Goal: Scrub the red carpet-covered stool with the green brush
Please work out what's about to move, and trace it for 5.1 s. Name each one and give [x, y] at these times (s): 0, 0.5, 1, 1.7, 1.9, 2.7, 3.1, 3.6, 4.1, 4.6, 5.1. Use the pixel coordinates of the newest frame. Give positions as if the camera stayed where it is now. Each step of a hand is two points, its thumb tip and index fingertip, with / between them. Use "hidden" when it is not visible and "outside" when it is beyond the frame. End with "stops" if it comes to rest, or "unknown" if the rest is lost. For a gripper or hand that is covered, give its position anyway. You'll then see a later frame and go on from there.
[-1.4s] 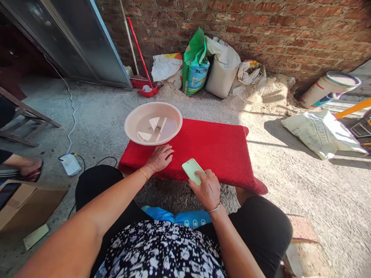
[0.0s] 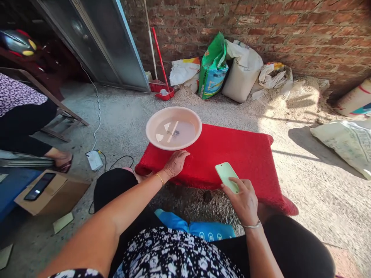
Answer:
green scrub brush: [228, 178] [212, 172] [186, 171] [205, 157] [203, 159] [223, 162] [217, 163] [217, 164] [218, 164] [204, 159] [250, 171]
left hand: [185, 158]/[190, 155] [184, 157]/[190, 154] [195, 217]/[202, 214] [196, 216]/[200, 215] [196, 214]/[199, 213] [187, 183]/[196, 177] [188, 174]/[198, 165] [189, 174]/[199, 166] [190, 177]/[199, 167] [180, 185]/[188, 179] [182, 184]/[188, 180]
right hand: [225, 184]/[229, 179] [206, 178]/[213, 173] [185, 179]/[191, 173] [201, 164]/[207, 160] [197, 164]/[205, 162] [221, 169]/[228, 164] [214, 170]/[217, 161] [214, 170]/[217, 162] [214, 171]/[218, 162] [200, 165]/[203, 158] [240, 171]/[248, 168]

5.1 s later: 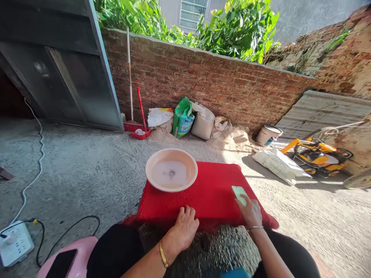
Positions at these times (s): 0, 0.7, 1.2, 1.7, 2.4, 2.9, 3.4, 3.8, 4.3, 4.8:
green scrub brush: [240, 195] [230, 190] [242, 191] [216, 184] [242, 196] [243, 197] [197, 191] [211, 196] [228, 200] [227, 199]
left hand: [193, 227]/[196, 222] [195, 225]/[195, 204] [190, 217]/[194, 203] [189, 215]/[193, 203] [185, 215]/[190, 204] [185, 219]/[191, 206] [183, 215]/[186, 206] [176, 213]/[178, 208] [179, 219]/[180, 214] [197, 264]/[197, 255]
right hand: [234, 198]/[237, 194] [228, 195]/[230, 191] [236, 194]/[240, 191] [218, 191]/[219, 186] [239, 199]/[244, 197] [239, 200]/[244, 197] [201, 198]/[201, 192] [212, 204]/[212, 198] [228, 209]/[226, 201] unknown

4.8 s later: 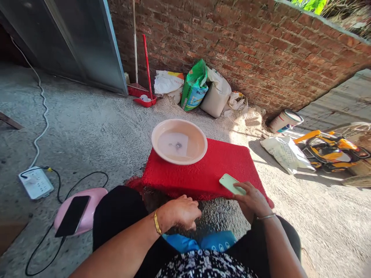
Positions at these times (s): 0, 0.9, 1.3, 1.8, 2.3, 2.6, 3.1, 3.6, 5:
green scrub brush: [232, 179] [232, 178] [227, 189] [215, 171] [253, 173] [209, 167] [268, 175] [242, 175] [212, 168]
left hand: [196, 230]/[196, 222] [196, 221]/[197, 212] [190, 204]/[189, 202] [195, 189]/[198, 176] [193, 193]/[203, 176] [189, 192]/[201, 176] [188, 190]/[199, 175] [186, 190]/[197, 176] [189, 193]/[197, 176]

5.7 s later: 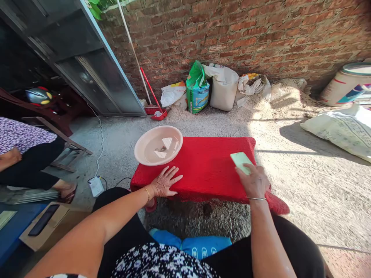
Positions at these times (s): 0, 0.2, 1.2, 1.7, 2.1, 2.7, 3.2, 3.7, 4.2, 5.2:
green scrub brush: [243, 163] [199, 175] [220, 176] [226, 170] [237, 167] [204, 185] [279, 178] [204, 172] [236, 164] [203, 165]
right hand: [238, 169]/[244, 166] [201, 183]/[202, 176] [221, 185]/[223, 180] [224, 177]/[228, 174] [236, 175]/[239, 172] [209, 193]/[209, 187] [270, 179]/[279, 180] [207, 182]/[208, 176] [233, 170]/[238, 169] [204, 173]/[207, 169]

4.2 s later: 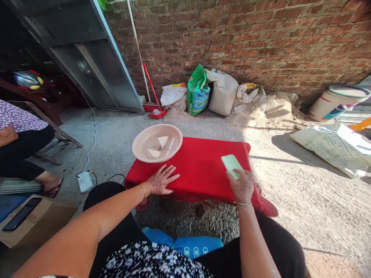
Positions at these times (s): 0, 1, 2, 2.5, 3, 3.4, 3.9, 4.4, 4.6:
green scrub brush: [232, 166] [201, 166] [186, 167] [263, 171] [189, 159] [192, 155] [195, 150] [248, 160] [208, 146]
right hand: [229, 172]/[234, 171] [201, 173]/[204, 169] [189, 174]/[191, 169] [256, 172]/[264, 174] [189, 165]/[191, 162] unknown

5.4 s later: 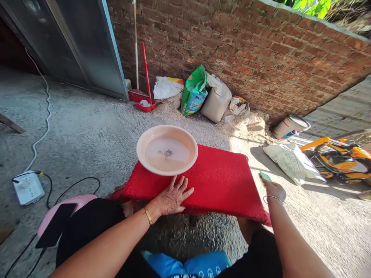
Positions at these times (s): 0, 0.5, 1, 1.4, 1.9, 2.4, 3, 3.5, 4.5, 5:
green scrub brush: [266, 178] [203, 151] [273, 182] [218, 154] [242, 166] [234, 161] [247, 159] [242, 166] [256, 184] [217, 172]
right hand: [263, 177]/[266, 183] [201, 155]/[204, 155] [269, 181]/[271, 186] [216, 158]/[220, 160] [239, 170]/[243, 173] [232, 163]/[235, 166] [243, 162]/[247, 165] [241, 170]/[244, 174] [254, 187]/[256, 192] [217, 180]/[221, 181]

